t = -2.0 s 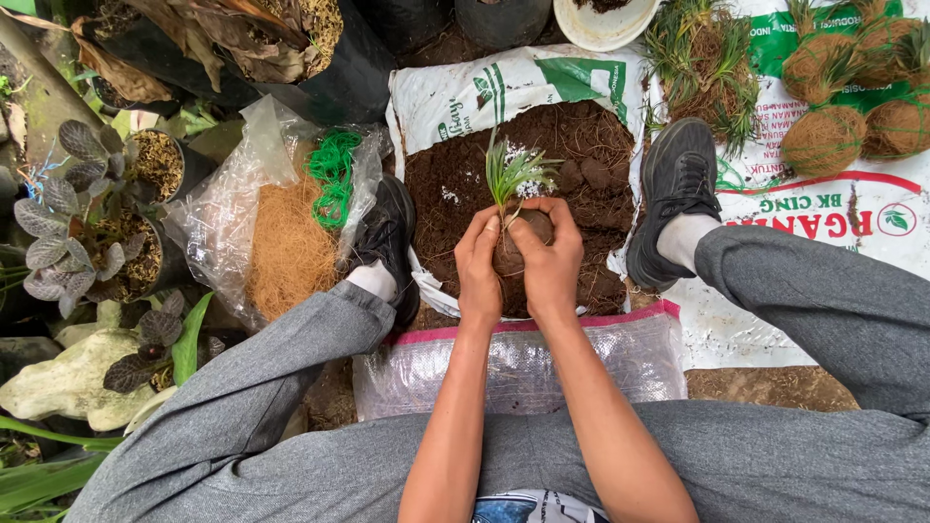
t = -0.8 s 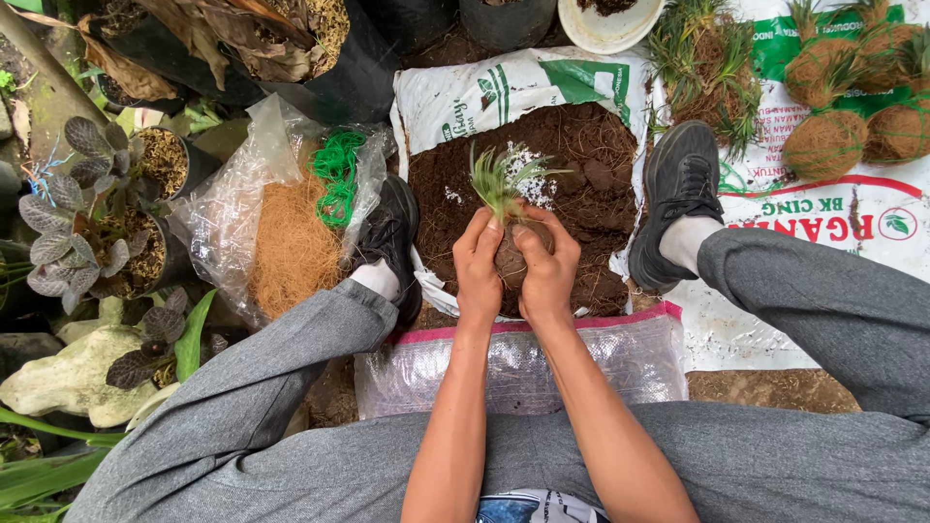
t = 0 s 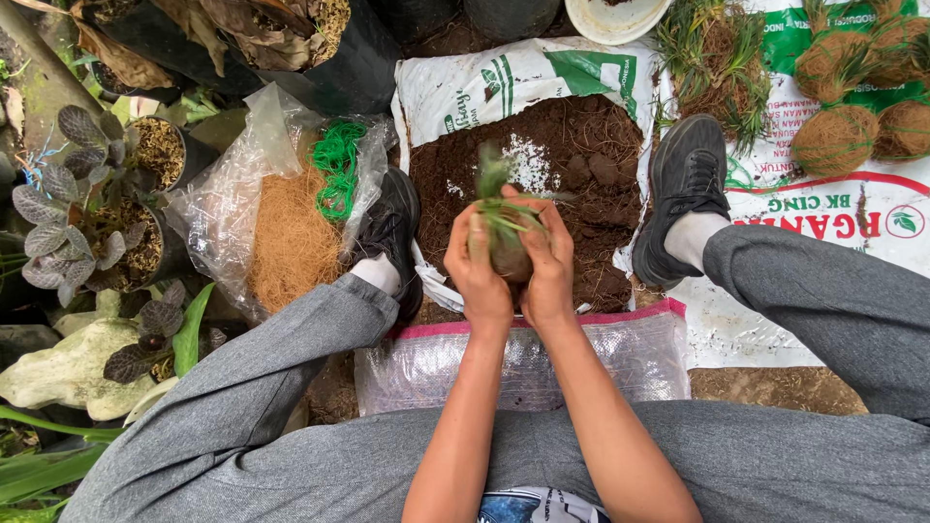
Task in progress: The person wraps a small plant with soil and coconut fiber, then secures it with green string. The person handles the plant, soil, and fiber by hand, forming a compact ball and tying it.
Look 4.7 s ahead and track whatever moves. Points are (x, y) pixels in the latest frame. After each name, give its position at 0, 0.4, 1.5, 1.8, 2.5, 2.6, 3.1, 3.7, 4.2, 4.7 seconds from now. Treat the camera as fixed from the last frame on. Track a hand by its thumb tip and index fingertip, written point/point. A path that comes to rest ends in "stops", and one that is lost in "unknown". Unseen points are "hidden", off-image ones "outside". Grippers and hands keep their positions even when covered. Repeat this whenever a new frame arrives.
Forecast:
left hand: (474, 219)/(494, 205) (488, 219)/(507, 205) (480, 214)/(508, 209) (496, 217)/(506, 212) (481, 218)/(488, 221) (481, 225)/(488, 220) (488, 232)/(491, 218) (489, 239)/(493, 213) (460, 210)/(491, 212) (543, 271)/(497, 214)
right hand: (530, 223)/(516, 202) (539, 218)/(529, 207) (543, 234)/(536, 193) (500, 236)/(517, 213) (479, 252)/(502, 216) (480, 249)/(504, 214) (487, 256)/(521, 202) (532, 246)/(531, 195) (556, 203)/(523, 199) (544, 257)/(532, 219)

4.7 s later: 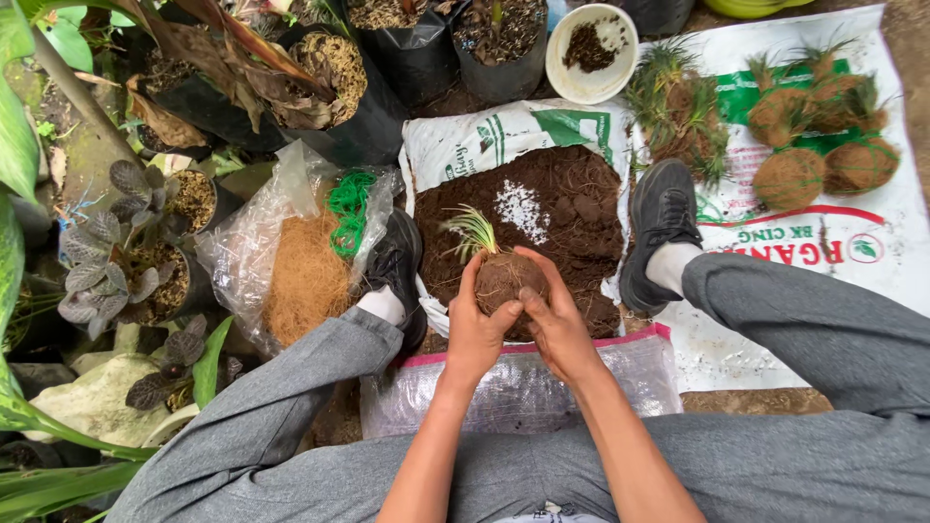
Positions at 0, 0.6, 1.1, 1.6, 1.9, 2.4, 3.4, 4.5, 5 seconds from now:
soil ball with small spiky green plant: (510, 286) (507, 286) (513, 288) (513, 300) (510, 297) (491, 283) (515, 278) (503, 303) (503, 304)
left hand: (528, 301)/(488, 253) (491, 276)/(494, 258) (489, 270)/(494, 264) (493, 269)/(502, 252) (471, 266)/(499, 257) (451, 265)/(487, 259) (491, 287)/(484, 242) (485, 278)/(511, 273) (479, 281)/(505, 268)
right hand: (529, 289)/(519, 257) (509, 290)/(518, 258) (510, 280)/(517, 263) (531, 272)/(525, 258) (543, 266)/(521, 255) (519, 269)/(504, 259) (556, 268)/(531, 253) (497, 305)/(515, 274) (497, 303)/(502, 272)

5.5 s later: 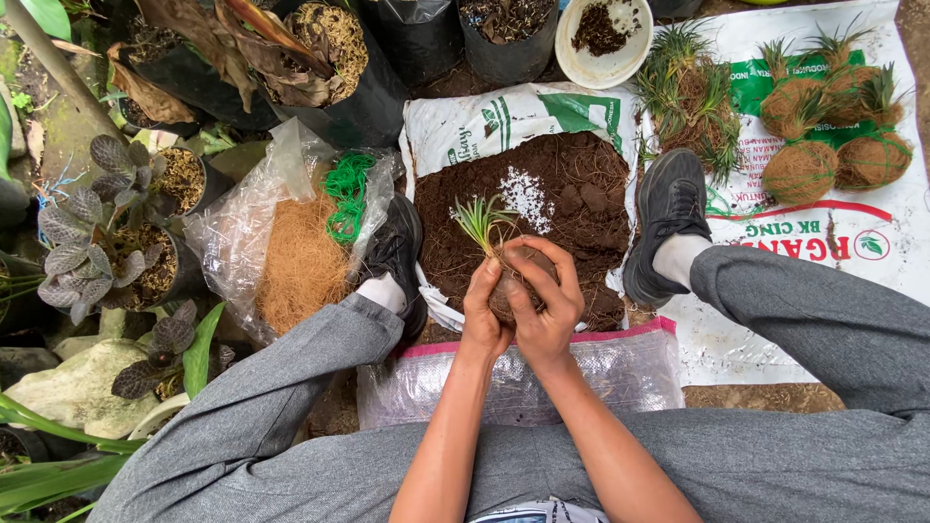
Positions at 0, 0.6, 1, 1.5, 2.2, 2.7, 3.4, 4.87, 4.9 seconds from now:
soil ball with small spiky green plant: (519, 285) (515, 288) (523, 276) (520, 288) (526, 288) (526, 287) (521, 288) (531, 301) (532, 302)
left hand: (492, 261)/(519, 244) (519, 266)/(533, 256) (501, 262)/(510, 238) (487, 263)/(505, 257) (509, 267)/(518, 257) (491, 269)/(508, 240) (485, 260)/(514, 251) (526, 286)/(534, 271) (528, 287)/(534, 272)
right hand: (509, 280)/(508, 260) (522, 283)/(522, 261) (557, 289)/(539, 244) (512, 275)/(520, 257) (526, 272)/(528, 253) (535, 267)/(535, 252) (544, 279)/(528, 248) (551, 255)/(517, 244) (549, 256)/(518, 247)

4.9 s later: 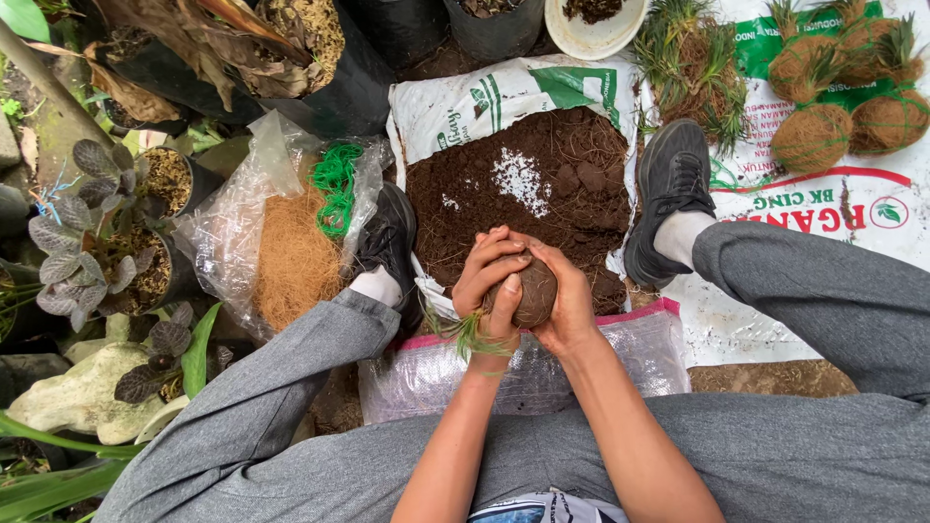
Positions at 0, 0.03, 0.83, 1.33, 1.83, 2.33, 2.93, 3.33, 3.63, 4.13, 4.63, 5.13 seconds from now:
soil ball with small spiky green plant: (523, 292) (524, 292) (527, 300) (521, 298) (527, 304) (501, 291) (515, 271) (516, 264) (527, 207) (511, 174) (508, 159) (496, 152)
left hand: (515, 278)/(524, 261) (516, 279)/(524, 262) (517, 287)/(527, 275) (505, 289)/(516, 272) (510, 290)/(527, 279) (450, 249)/(494, 248) (505, 248)/(504, 237) (499, 235)/(502, 227) (477, 184)/(486, 172) (508, 182)/(489, 164) (499, 166)/(481, 151) (481, 164)/(470, 156)
right hand: (543, 242)/(507, 232) (541, 243)/(509, 235) (539, 247)/(486, 238) (535, 248)/(496, 222) (579, 236)/(509, 209) (513, 299)/(497, 250) (522, 259)/(523, 245) (515, 244)/(517, 233) (564, 180)/(542, 176) (526, 162)/(532, 152) (510, 166)/(526, 137) (498, 157)/(510, 130)

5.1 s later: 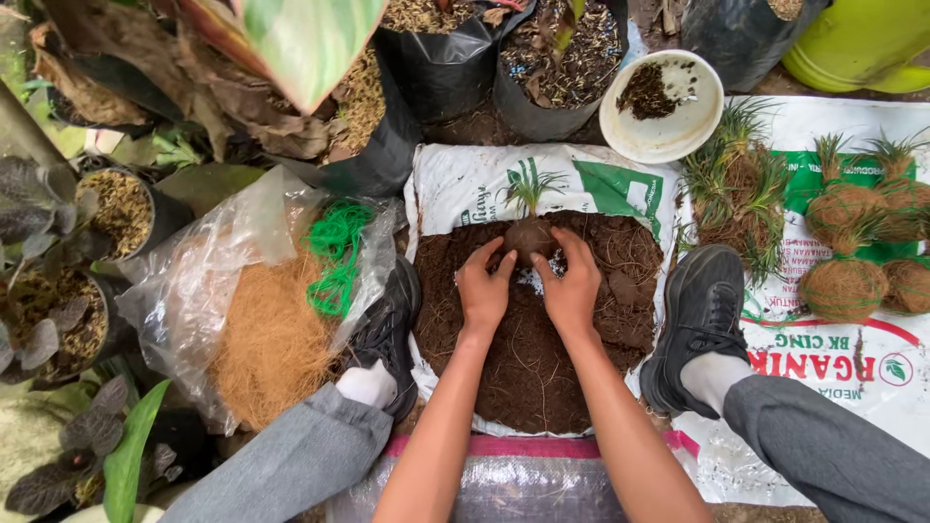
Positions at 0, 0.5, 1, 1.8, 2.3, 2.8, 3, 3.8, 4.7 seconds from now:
clump of brown coconut fiber: (273, 334) (273, 334) (255, 286) (228, 295) (263, 295) (235, 282) (237, 280) (59, 290) (391, 327)
left hand: (512, 254)/(498, 239) (283, 245)/(280, 234) (213, 325)/(190, 310) (226, 314)/(214, 300) (205, 310)/(213, 301) (160, 298)/(179, 291) (195, 283)/(173, 262) (72, 330)/(57, 273) (337, 323)/(353, 293)
right hand: (536, 255)/(557, 229) (313, 268)/(311, 247) (253, 321)/(244, 311) (184, 274)/(200, 249) (272, 276)/(286, 248) (254, 248)/(255, 239) (235, 253)/(232, 249) (58, 265)/(71, 230) (397, 316)/(397, 288)

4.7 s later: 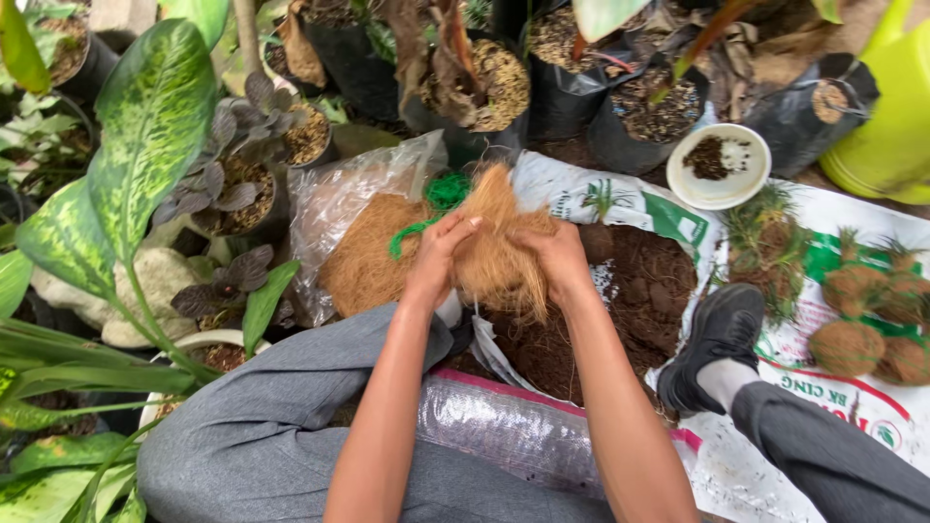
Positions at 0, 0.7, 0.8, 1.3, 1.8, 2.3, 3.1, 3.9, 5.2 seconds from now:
clump of brown coconut fiber: (498, 250) (593, 336) (599, 341) (592, 298) (597, 292) (586, 305) (606, 306) (577, 322) (579, 322)
left hand: (474, 224)/(483, 213) (571, 302)/(576, 300) (576, 302)/(580, 296) (576, 309)/(580, 302) (584, 314)/(579, 286) (569, 311)/(568, 300) (532, 283)/(530, 269) (580, 310)/(576, 294) (572, 290)/(564, 278)
right hand: (514, 234)/(513, 220) (623, 321)/(631, 309) (633, 325)/(642, 313) (622, 327)/(638, 293) (595, 318)/(610, 306) (635, 324)/(673, 294) (610, 314)/(648, 296) (599, 314)/(603, 300) (607, 310)/(606, 306)

